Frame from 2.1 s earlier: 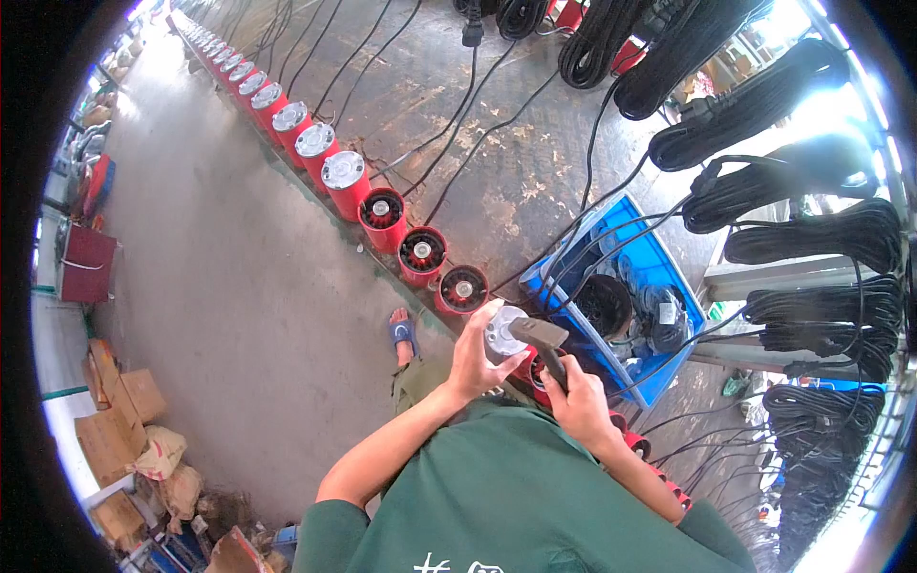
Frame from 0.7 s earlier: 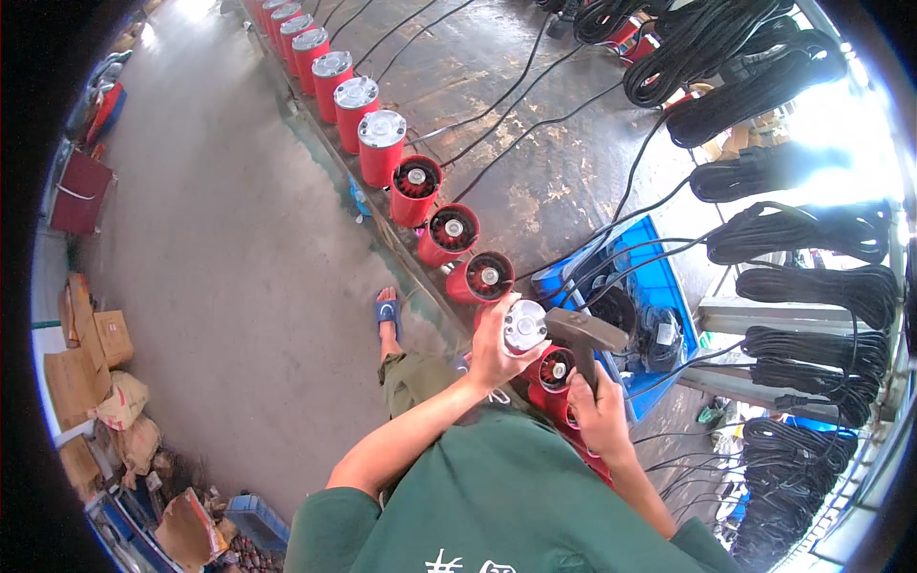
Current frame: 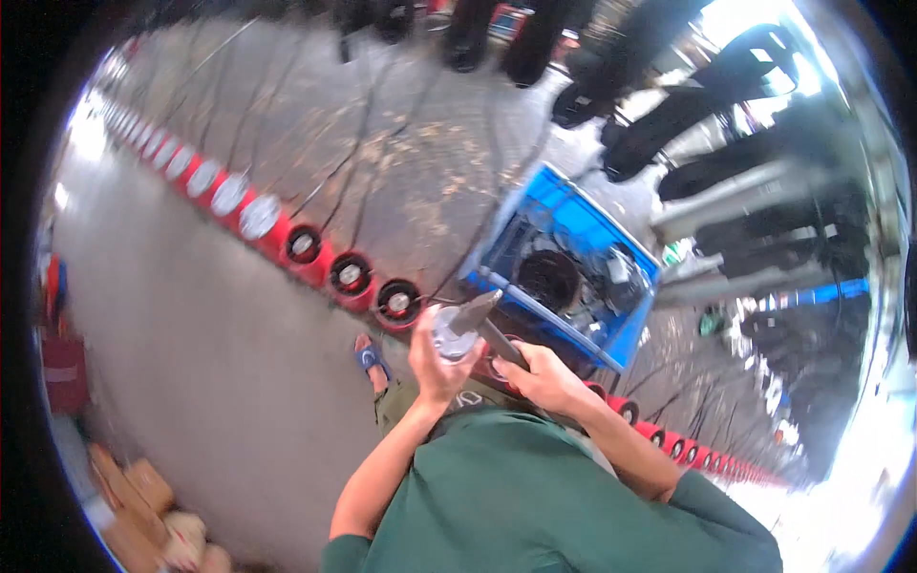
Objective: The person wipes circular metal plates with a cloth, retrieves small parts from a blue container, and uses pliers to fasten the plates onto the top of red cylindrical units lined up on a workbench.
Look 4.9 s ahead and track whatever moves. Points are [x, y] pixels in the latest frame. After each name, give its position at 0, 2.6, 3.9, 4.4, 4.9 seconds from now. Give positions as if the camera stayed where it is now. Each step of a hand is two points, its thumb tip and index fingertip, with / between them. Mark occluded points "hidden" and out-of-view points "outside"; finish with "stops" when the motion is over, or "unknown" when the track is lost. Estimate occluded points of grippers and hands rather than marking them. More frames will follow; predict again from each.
hammer with dark handle: [489, 327] [571, 252] stops
green-handled pliers: hidden [597, 330] [536, 340] [526, 322] [501, 343]
right hand: [497, 365]/[500, 368] [573, 341]/[577, 315] [557, 354]/[554, 343] [575, 342]/[536, 303] [530, 353]/[517, 333]

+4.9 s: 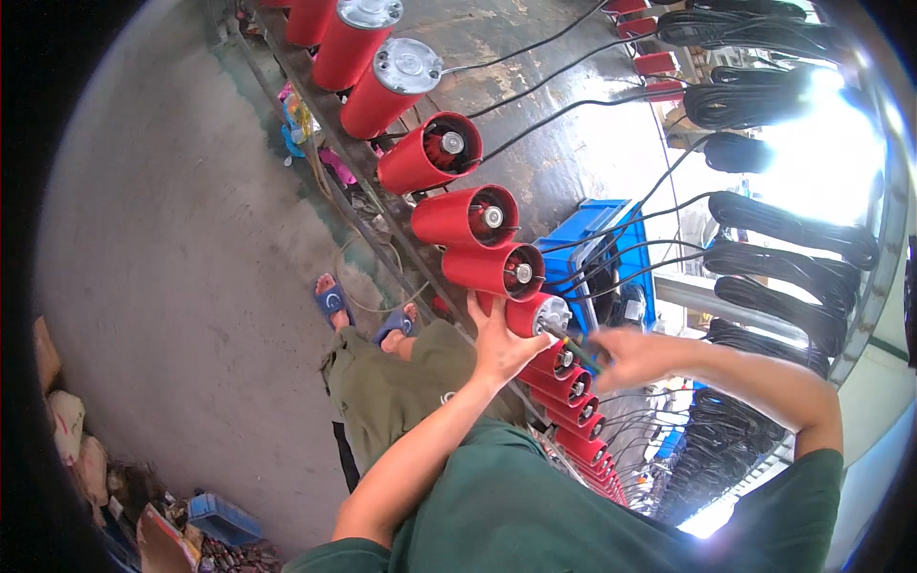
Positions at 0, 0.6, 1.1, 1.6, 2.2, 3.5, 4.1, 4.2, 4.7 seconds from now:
green-handled pliers: [576, 347] [578, 323] [578, 345] [583, 333] [575, 348] hidden hidden hidden hidden
left hand: [551, 337]/[511, 277] [551, 336]/[510, 274] [554, 338]/[511, 278] [552, 337]/[512, 276] [553, 334]/[511, 275] [586, 224]/[582, 216] [556, 192]/[551, 193] [564, 198]/[559, 197] [661, 252]/[660, 256]
right hand: [604, 367]/[595, 344] [602, 381]/[596, 362] [613, 371]/[601, 350] [604, 374]/[601, 352] [583, 378]/[571, 375] [594, 283]/[610, 284] [590, 298]/[592, 290] [563, 296]/[562, 288] [596, 303]/[595, 301]

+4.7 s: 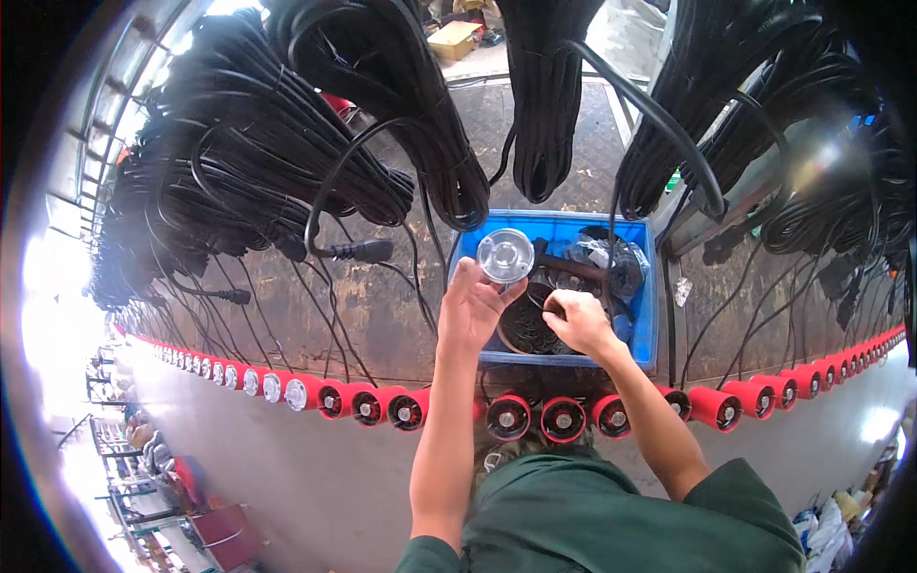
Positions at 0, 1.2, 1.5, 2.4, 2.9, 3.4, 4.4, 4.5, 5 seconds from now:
round silver metal plate: [504, 255] hidden hidden [440, 382] [432, 389] [421, 383] [351, 435] [336, 447] [312, 448]
left hand: [467, 265]/[483, 257] [491, 263]/[491, 247] [490, 255]/[489, 256] [435, 409]/[442, 344] [435, 417]/[435, 349] [418, 416]/[402, 351] [333, 449]/[334, 417] [322, 460]/[323, 428] [300, 454]/[305, 431]
right hand: [544, 316]/[549, 310] [579, 395]/[583, 391] [566, 369]/[570, 363] [450, 362]/[448, 349] [442, 366]/[440, 354] [448, 373]/[460, 367] [543, 304]/[542, 299] [533, 320]/[529, 320] [349, 411]/[337, 394]

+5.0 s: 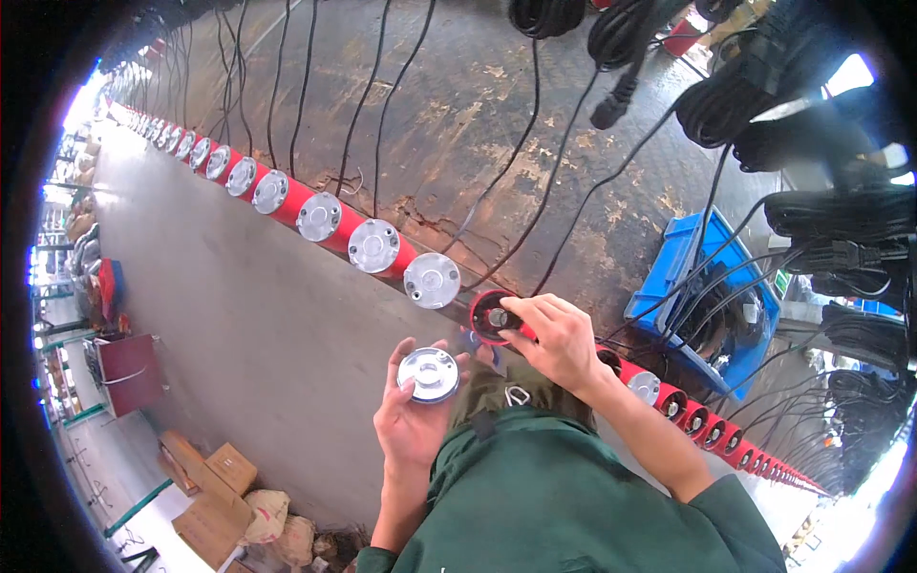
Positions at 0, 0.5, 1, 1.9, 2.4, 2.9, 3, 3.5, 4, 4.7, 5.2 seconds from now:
round silver metal plate: [428, 375] [412, 368] [433, 364] [513, 323] [503, 322] [504, 320] [503, 321] [504, 319] [505, 317] [521, 318] [524, 328]
left hand: [408, 384]/[411, 339] [392, 375]/[397, 333] [413, 367]/[420, 323] [501, 365]/[460, 310] [516, 353]/[479, 290] [516, 346]/[482, 293] [515, 345]/[483, 293] [514, 345]/[492, 303] [512, 342]/[495, 306] [537, 332]/[485, 294] [537, 337]/[487, 292]
right hand: [510, 338]/[512, 309] [500, 334]/[500, 304] [500, 338]/[500, 303] [536, 321]/[532, 303] [526, 317]/[518, 296] [538, 326]/[528, 303] [536, 327]/[526, 303] [533, 325]/[523, 304] [524, 299]/[522, 282] [509, 274]/[499, 266] [516, 284]/[503, 276]

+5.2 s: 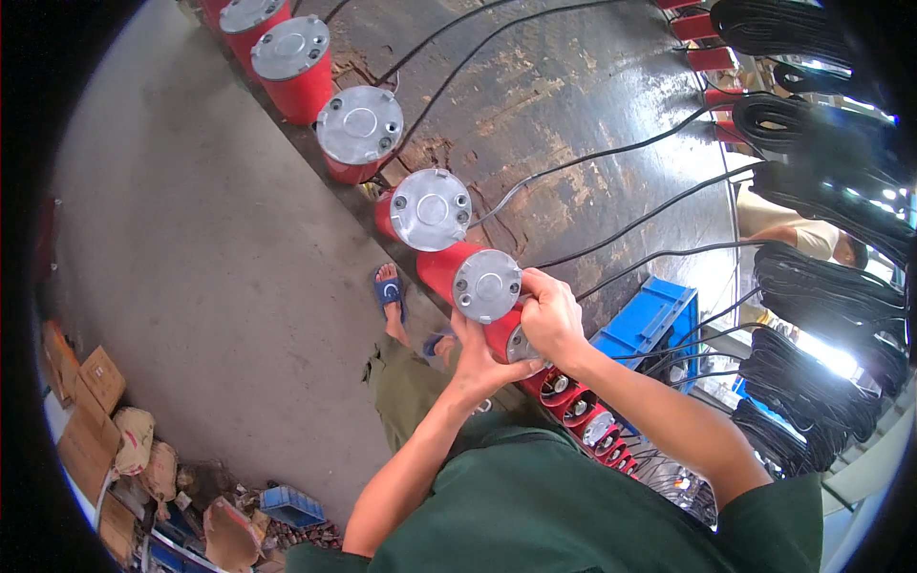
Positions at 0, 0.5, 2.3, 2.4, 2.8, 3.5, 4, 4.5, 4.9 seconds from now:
round silver metal plate: [523, 345] [521, 347] [491, 302] [502, 308] [523, 327] [537, 339] stops
left hand: [540, 363]/[486, 288] [540, 364]/[487, 289] [516, 333]/[498, 278] [520, 336]/[509, 284] [537, 351]/[519, 285] [547, 362]/[537, 309] stops
right hand: [529, 297]/[513, 280] [525, 294]/[511, 279] [639, 395]/[633, 397] [658, 401]/[650, 404] [600, 389]/[614, 347] [616, 407]/[616, 384] [623, 394]/[623, 362] [615, 414]/[610, 394] [629, 399]/[623, 343]

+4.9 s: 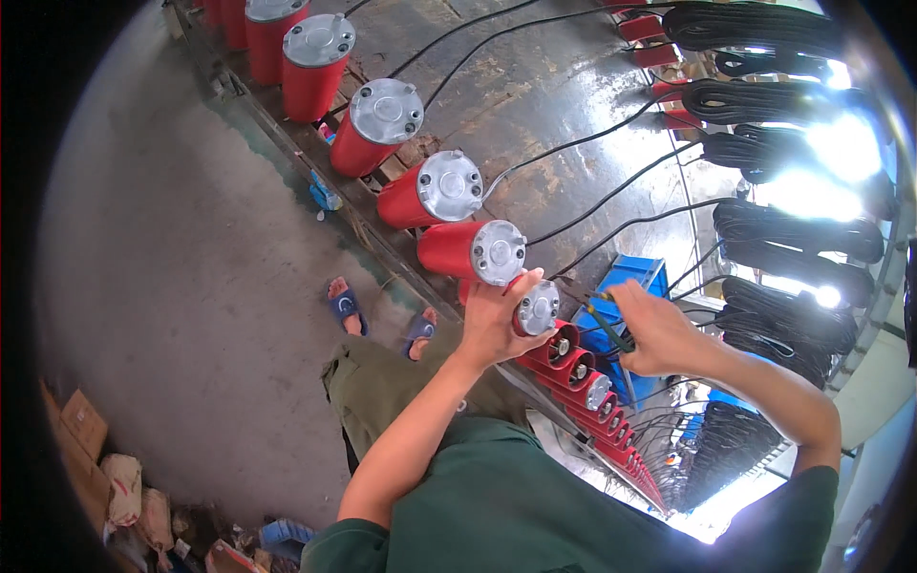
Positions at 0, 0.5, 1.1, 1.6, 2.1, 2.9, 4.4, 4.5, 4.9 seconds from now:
green-handled pliers: [599, 312] [564, 291] [578, 321] [564, 291] [563, 327] [634, 376] hidden hidden hidden
round silver metal plate: hidden hidden hidden hidden hidden hidden [633, 274] [632, 273] [656, 367]
left hand: [548, 331]/[536, 275] [550, 330]/[538, 274] [556, 330]/[546, 277] [551, 328]/[542, 275] [548, 326]/[539, 272] [494, 285]/[510, 261] [629, 283]/[637, 268] [623, 286]/[636, 269] [662, 374]/[662, 340]
right hand: [626, 350]/[612, 300] [612, 304]/[589, 282] [608, 369]/[604, 332] [602, 357]/[598, 338] [584, 384]/[584, 367] [629, 388]/[614, 374] [605, 332]/[605, 332] [608, 334]/[609, 333] [658, 378]/[655, 373]

